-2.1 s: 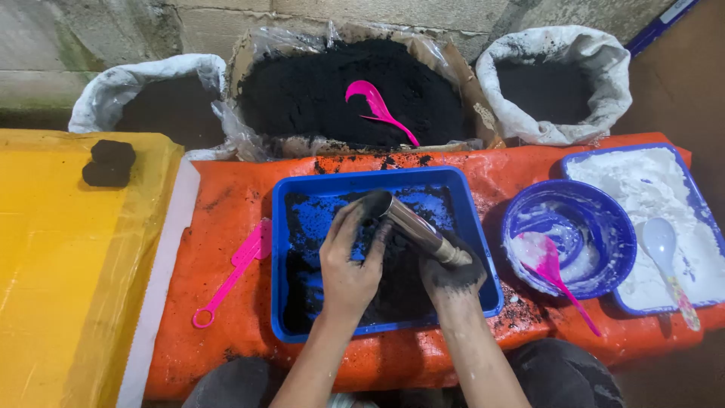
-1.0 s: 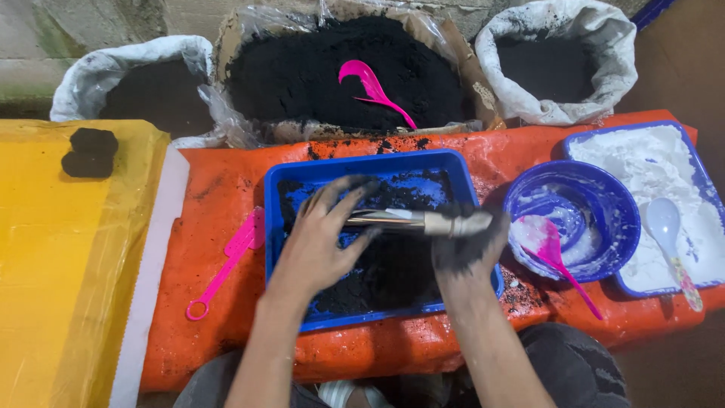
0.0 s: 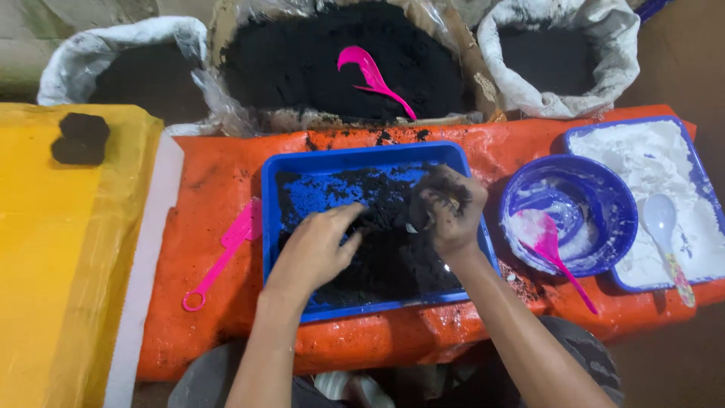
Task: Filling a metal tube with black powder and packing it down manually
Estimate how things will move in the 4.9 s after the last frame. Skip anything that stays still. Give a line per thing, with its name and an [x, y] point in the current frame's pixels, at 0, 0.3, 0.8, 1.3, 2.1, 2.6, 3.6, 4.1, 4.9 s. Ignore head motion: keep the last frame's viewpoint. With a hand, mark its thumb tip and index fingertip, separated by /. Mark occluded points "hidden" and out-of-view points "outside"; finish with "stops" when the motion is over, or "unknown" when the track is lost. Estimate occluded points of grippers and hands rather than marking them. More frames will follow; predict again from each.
shiny metal tube: [406, 227] [406, 213] [430, 198] [419, 201] [383, 210] [381, 207] [375, 197] [371, 196] [344, 232]
off-white plunger rod: [436, 210] [446, 196] [507, 186] [481, 194] [434, 242] [428, 229] [437, 221] [428, 224] [380, 295]
left hand: [358, 239]/[368, 210] [378, 230]/[382, 205] [392, 223]/[398, 203] [385, 216]/[389, 205] [367, 205]/[364, 203] [362, 208]/[365, 200] [356, 206]/[355, 197] [356, 202]/[355, 192] [316, 195]/[346, 193]
right hand: [419, 187]/[419, 198] [453, 156]/[444, 167] [543, 149]/[532, 171] [517, 147]/[482, 181] [425, 210]/[418, 209] [412, 200]/[403, 200] [428, 194]/[409, 194] [424, 200]/[401, 196] [378, 308]/[375, 298]

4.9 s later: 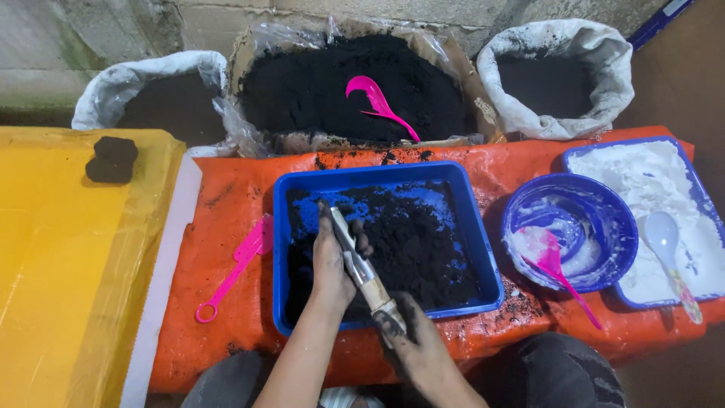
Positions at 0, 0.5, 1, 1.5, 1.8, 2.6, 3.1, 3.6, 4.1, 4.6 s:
shiny metal tube: [349, 245] [359, 260] [360, 263] [357, 263] [358, 264] [379, 278] [370, 276] [380, 277] stops
off-white plunger rod: [383, 306] [395, 323] [393, 321] [390, 320] [390, 322] [402, 337] [393, 331] [401, 329] [406, 341] [406, 339]
left hand: [322, 210]/[350, 208] [356, 226]/[363, 218] [361, 232]/[367, 231] [358, 236]/[364, 234] [360, 237]/[367, 238] [385, 249]/[392, 256] [372, 239]/[376, 231] [386, 244]/[392, 241] [391, 246]/[391, 247] [354, 216]/[364, 213]
right hand: [381, 318]/[379, 309] [394, 338]/[389, 334] [388, 330]/[389, 338] [385, 332]/[388, 341] [385, 331]/[386, 339] [379, 336]/[389, 339] [373, 333]/[383, 333] [384, 338]/[395, 340] stops

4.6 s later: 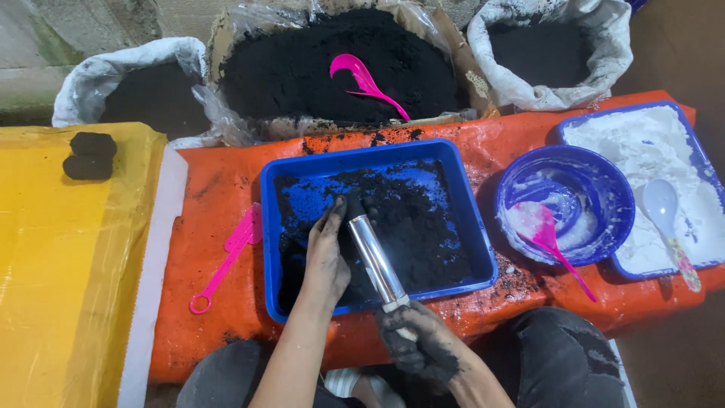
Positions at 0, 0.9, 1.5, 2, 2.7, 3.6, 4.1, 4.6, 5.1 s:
black cylindrical briquette: [352, 205] [301, 198] [305, 197] [285, 196] [177, 174] [71, 192] [78, 191] stops
left hand: [344, 201]/[355, 196] [285, 188]/[304, 182] [328, 203]/[301, 181] [300, 187]/[298, 175] [192, 179]/[149, 144] [90, 190]/[35, 175] [102, 195]/[22, 179] [342, 215]/[312, 184] [346, 221]/[335, 205]
right hand: [384, 323]/[394, 326] [396, 320]/[397, 318] [391, 312]/[393, 314] [386, 312]/[401, 321] [390, 309]/[397, 314] [390, 311]/[397, 312] [390, 311]/[392, 316] [389, 309]/[404, 315] [370, 324]/[379, 315]

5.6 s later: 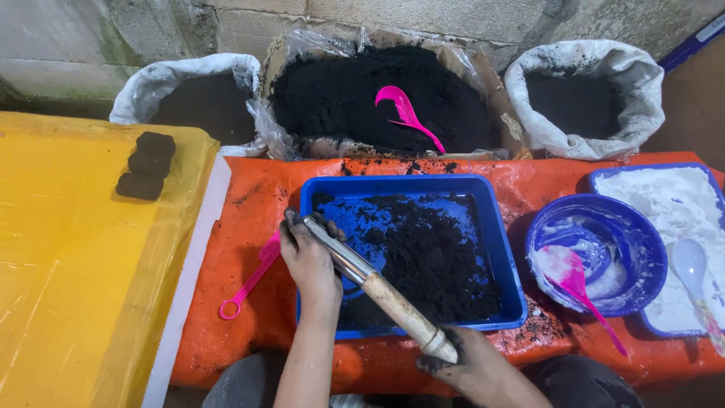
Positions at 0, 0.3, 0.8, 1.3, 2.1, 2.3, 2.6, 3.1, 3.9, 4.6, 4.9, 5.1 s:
shiny metal tube: [339, 249] [306, 237] [314, 237] [320, 238] [383, 224] [389, 222] [379, 217] [380, 217] [357, 240] [352, 230] [356, 225] [383, 212]
off-white plunger rod: [409, 318] [433, 309] [327, 251] stops
left hand: [296, 217]/[304, 217] [259, 213]/[267, 210] [267, 206]/[285, 209] [271, 206]/[289, 213] [397, 230]/[385, 208] [406, 229]/[393, 209] [398, 221]/[382, 208] [395, 219]/[385, 203] [341, 210]/[346, 204] [330, 205]/[342, 208] [334, 203]/[342, 211] [356, 205]/[367, 198]
right hand: [415, 363]/[420, 350] [443, 349]/[454, 344] [392, 263]/[382, 230] [445, 282]/[428, 241] [464, 275]/[459, 249] [460, 266]/[457, 247] [486, 207]/[468, 208] [477, 196]/[483, 227] [479, 189]/[465, 210] [429, 225]/[424, 208] [403, 264]/[396, 243] [412, 252]/[407, 221]

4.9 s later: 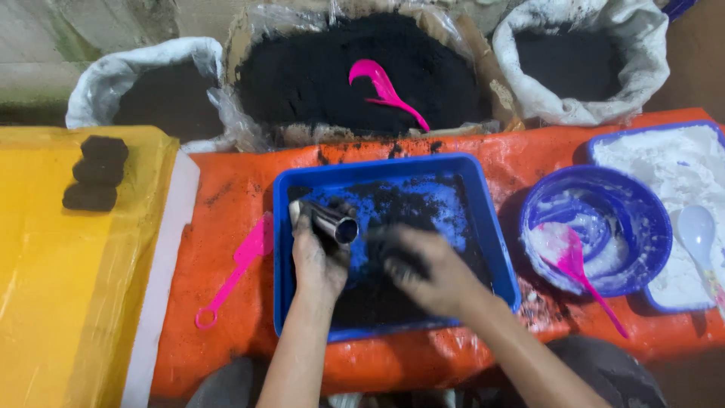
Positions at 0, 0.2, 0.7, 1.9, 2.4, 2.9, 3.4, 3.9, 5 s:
shiny metal tube: [331, 223] [357, 207] [383, 202] [366, 226] [332, 212] [296, 211] [329, 215] hidden [353, 232]
left hand: [304, 201]/[314, 209] [327, 202]/[340, 193] [360, 233]/[358, 217] [383, 237]/[376, 209] [349, 222]/[341, 199] [308, 209]/[300, 193] [362, 207]/[341, 208] [371, 223]/[372, 218] [375, 222]/[375, 218]
right hand: [375, 267]/[367, 245] [382, 255]/[377, 219] [405, 209]/[410, 204] [380, 236]/[372, 190] [382, 220]/[377, 185] [370, 265]/[352, 234] [388, 207]/[386, 187] [358, 244]/[356, 208] [364, 243]/[355, 204]

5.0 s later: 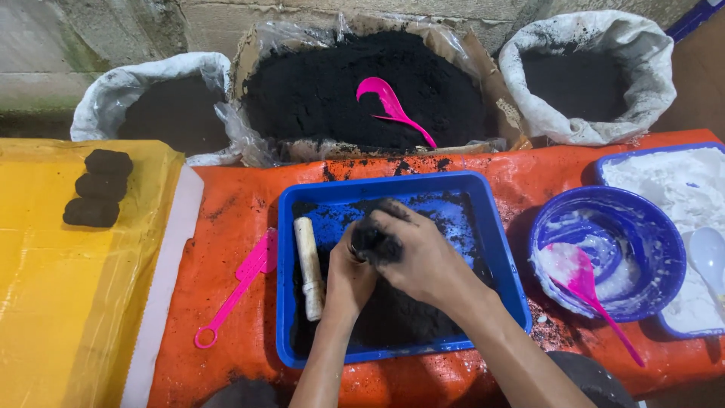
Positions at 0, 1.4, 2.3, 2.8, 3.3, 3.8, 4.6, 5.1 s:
right hand: [370, 262]/[362, 222] [447, 243]/[433, 200] [431, 276]/[433, 255] [384, 278]/[380, 231] [445, 297]/[437, 271] [434, 301]/[427, 277] [427, 278]/[427, 266] [444, 219]/[441, 218]

